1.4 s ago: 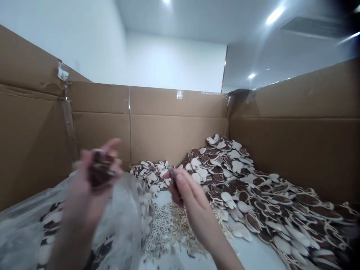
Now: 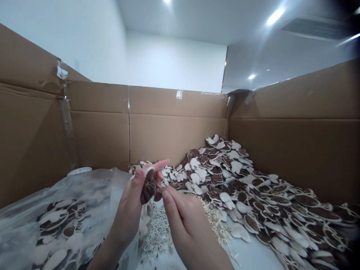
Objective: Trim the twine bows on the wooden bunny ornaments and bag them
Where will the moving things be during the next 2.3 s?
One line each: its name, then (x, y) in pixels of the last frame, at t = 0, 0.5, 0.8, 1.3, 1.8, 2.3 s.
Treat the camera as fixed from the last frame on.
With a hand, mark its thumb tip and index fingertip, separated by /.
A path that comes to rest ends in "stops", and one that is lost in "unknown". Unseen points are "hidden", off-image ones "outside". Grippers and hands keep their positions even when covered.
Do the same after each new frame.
small dark metal snips: (160, 192) (162, 189) (160, 193) (165, 200) (160, 195) (160, 198)
left hand: (144, 165)/(164, 161) (150, 168)/(169, 167) (147, 168)/(163, 167) (151, 170)/(169, 170) (141, 170)/(160, 165) (145, 173)/(166, 172)
right hand: (164, 193)/(164, 215) (170, 186)/(163, 213) (166, 182)/(167, 214) (180, 180)/(159, 206) (165, 192)/(160, 217) (165, 186)/(158, 215)

